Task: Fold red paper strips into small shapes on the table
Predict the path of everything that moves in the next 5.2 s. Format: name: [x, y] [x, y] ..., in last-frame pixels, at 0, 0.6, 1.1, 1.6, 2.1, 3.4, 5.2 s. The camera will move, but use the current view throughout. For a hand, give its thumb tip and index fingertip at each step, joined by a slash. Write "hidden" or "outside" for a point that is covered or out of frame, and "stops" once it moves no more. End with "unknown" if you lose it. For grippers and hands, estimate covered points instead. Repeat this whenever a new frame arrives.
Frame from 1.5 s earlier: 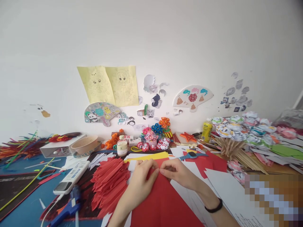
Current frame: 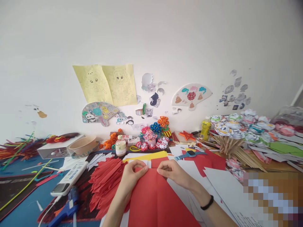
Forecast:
large red paper sheet: [157, 199] [160, 195] [161, 195] [160, 199] [161, 200] [160, 197] [167, 208]
left hand: [150, 166]/[147, 167] [148, 168]/[145, 179] [149, 169]/[149, 179] [147, 171]/[147, 180] [146, 173]/[149, 182] [148, 172]/[143, 183] [151, 172]/[151, 177]
right hand: [158, 170]/[159, 176] [161, 170]/[164, 177] [162, 169]/[164, 176] [161, 173]/[163, 179] [161, 174]/[164, 180] [161, 180]/[166, 184] [168, 170]/[169, 167]

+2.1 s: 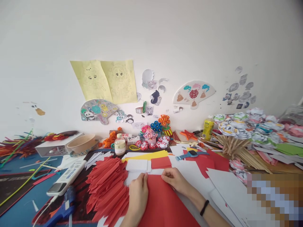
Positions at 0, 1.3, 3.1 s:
large red paper sheet: [161, 202] [160, 200] [167, 211]
left hand: [145, 174]/[148, 184] [147, 173]/[142, 184] [150, 173]/[151, 177]
right hand: [161, 175]/[164, 182] [162, 181]/[167, 186] [168, 170]/[169, 168]

